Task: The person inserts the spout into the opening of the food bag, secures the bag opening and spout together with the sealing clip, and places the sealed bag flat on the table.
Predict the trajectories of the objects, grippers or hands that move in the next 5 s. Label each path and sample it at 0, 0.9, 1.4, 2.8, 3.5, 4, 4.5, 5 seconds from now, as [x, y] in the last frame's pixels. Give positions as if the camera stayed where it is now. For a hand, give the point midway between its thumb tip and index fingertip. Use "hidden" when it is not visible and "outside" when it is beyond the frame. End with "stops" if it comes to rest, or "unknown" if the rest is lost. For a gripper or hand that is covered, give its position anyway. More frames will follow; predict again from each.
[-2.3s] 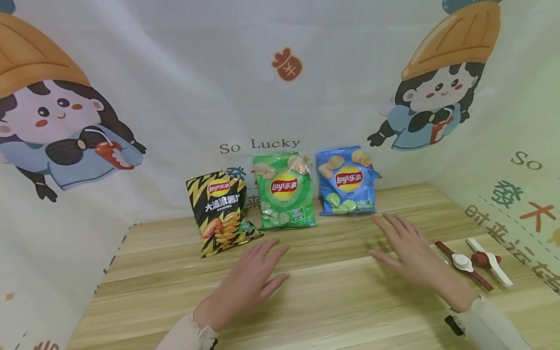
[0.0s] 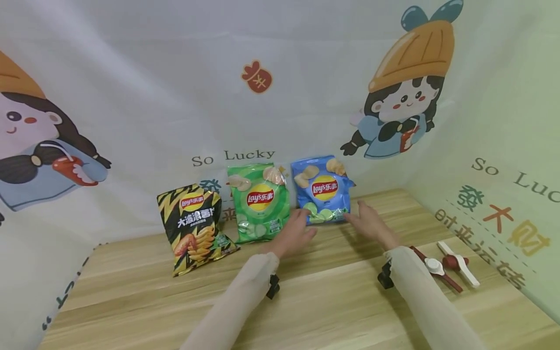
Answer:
blue Lay's chip bag: [323, 190] [324, 192] [326, 196] [303, 215] [284, 254] [273, 284] [279, 303] [280, 303]
left hand: [305, 216] [305, 213] [304, 212] [281, 232] [264, 268] [253, 294] [253, 309] [250, 315]
right hand: [340, 204] [335, 211] [340, 210] [324, 234] [312, 270] [308, 299] [311, 317] [311, 317]

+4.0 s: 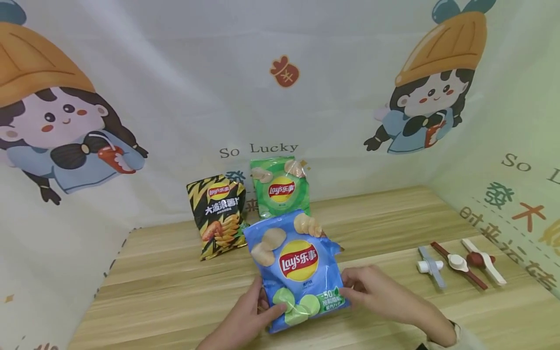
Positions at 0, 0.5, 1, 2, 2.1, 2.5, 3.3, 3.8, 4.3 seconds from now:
blue Lay's chip bag: [297, 269] [302, 288] stops
gray-blue sealing clip: [432, 266] [432, 266] [432, 266] [432, 266] [432, 266] [428, 257] [416, 264] [369, 276] [335, 289]
white capped spout: [423, 266] [423, 266] [423, 266] [423, 266] [423, 266] [424, 263] [410, 266] [374, 273] [341, 279]
left hand: [275, 279] [276, 294] [272, 299] [251, 284] [252, 281] [268, 272] [306, 276] [314, 272] [310, 275]
right hand: [329, 286] [332, 304] [331, 303] [401, 238] [406, 243] [409, 256] [393, 261] [361, 265] [335, 269]

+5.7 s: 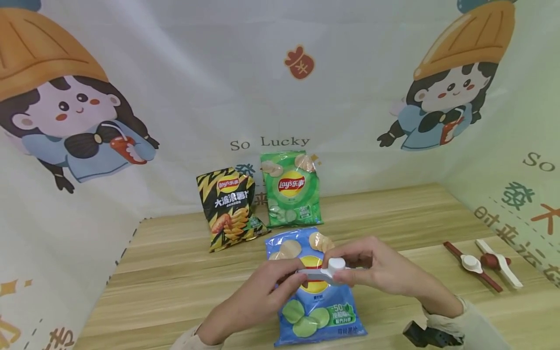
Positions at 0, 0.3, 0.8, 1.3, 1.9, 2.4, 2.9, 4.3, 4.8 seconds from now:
gray-blue sealing clip: [327, 275] [327, 276] [323, 270] [324, 274] [319, 280] [317, 287] [323, 299] hidden [395, 338]
white capped spout: [337, 264] [337, 267] [333, 259] [338, 269] [334, 275] [331, 268] [329, 280] [340, 264] [343, 249]
left hand: [300, 272] [301, 273] [298, 267] [301, 275] [296, 273] [293, 270] [295, 271] outside outside
right hand: [320, 265] [320, 265] [309, 260] [312, 272] [312, 275] [313, 266] [312, 277] [326, 256] [330, 242]

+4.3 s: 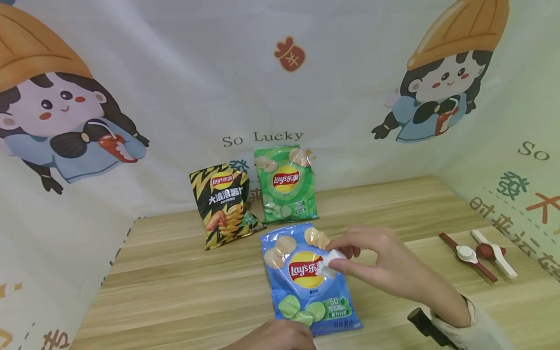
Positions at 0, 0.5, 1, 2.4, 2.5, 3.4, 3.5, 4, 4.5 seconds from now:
blue Lay's chip bag: [308, 277] [309, 278] [313, 277] [312, 279] [312, 278] [305, 275] [304, 271] [302, 254] [304, 255]
white capped spout: [333, 260] [336, 245] [344, 232] [350, 230] [350, 230] [348, 228] [347, 227] [339, 230] [336, 236]
left hand: outside outside [303, 345] [301, 224] [304, 225] [296, 219] stops
right hand: [319, 252] [325, 238] [333, 225] [337, 223] [337, 223] [336, 221] [336, 219] [330, 222] [326, 227]

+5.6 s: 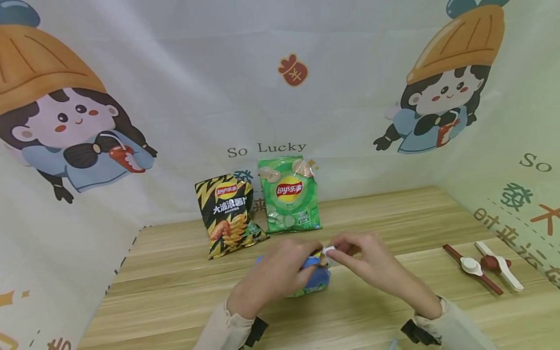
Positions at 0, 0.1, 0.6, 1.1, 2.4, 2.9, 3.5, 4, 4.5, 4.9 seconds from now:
blue Lay's chip bag: [306, 276] [306, 276] [307, 275] [311, 278] [292, 280] [293, 280] [292, 280] [289, 281] [288, 286] [286, 288]
gray-blue sealing clip: [393, 345] [393, 345] [393, 345] [393, 345] hidden hidden [351, 328] [340, 293] [304, 272] [297, 271]
white capped spout: [328, 252] [328, 252] [326, 254] [326, 255] [305, 256] stops
left hand: [313, 252] [312, 253] [315, 252] [318, 250] [293, 253] [292, 254] stops

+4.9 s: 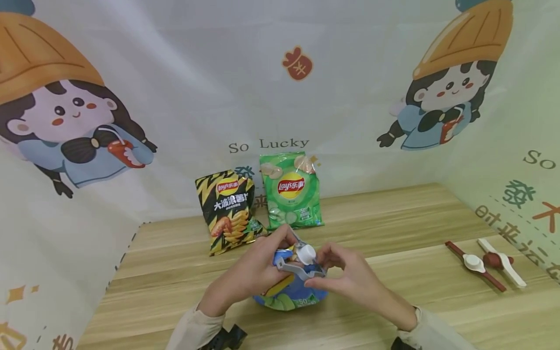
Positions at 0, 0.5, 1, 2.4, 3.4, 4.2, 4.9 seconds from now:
blue Lay's chip bag: [291, 286] [293, 286] [293, 288] [288, 289] [295, 292] [296, 294] [291, 302]
gray-blue sealing clip: [302, 269] [298, 265] [299, 264] [301, 257] [308, 257] [309, 258] [306, 269]
white capped spout: [306, 254] [309, 257] [309, 260] [314, 259] [321, 261] [322, 264] [318, 273]
left hand: [292, 252] [293, 254] [298, 254] [285, 248] [301, 242] [302, 244] [294, 255]
right hand: [302, 265] [296, 253] [296, 255] [297, 255] [298, 254] [298, 256] [293, 266]

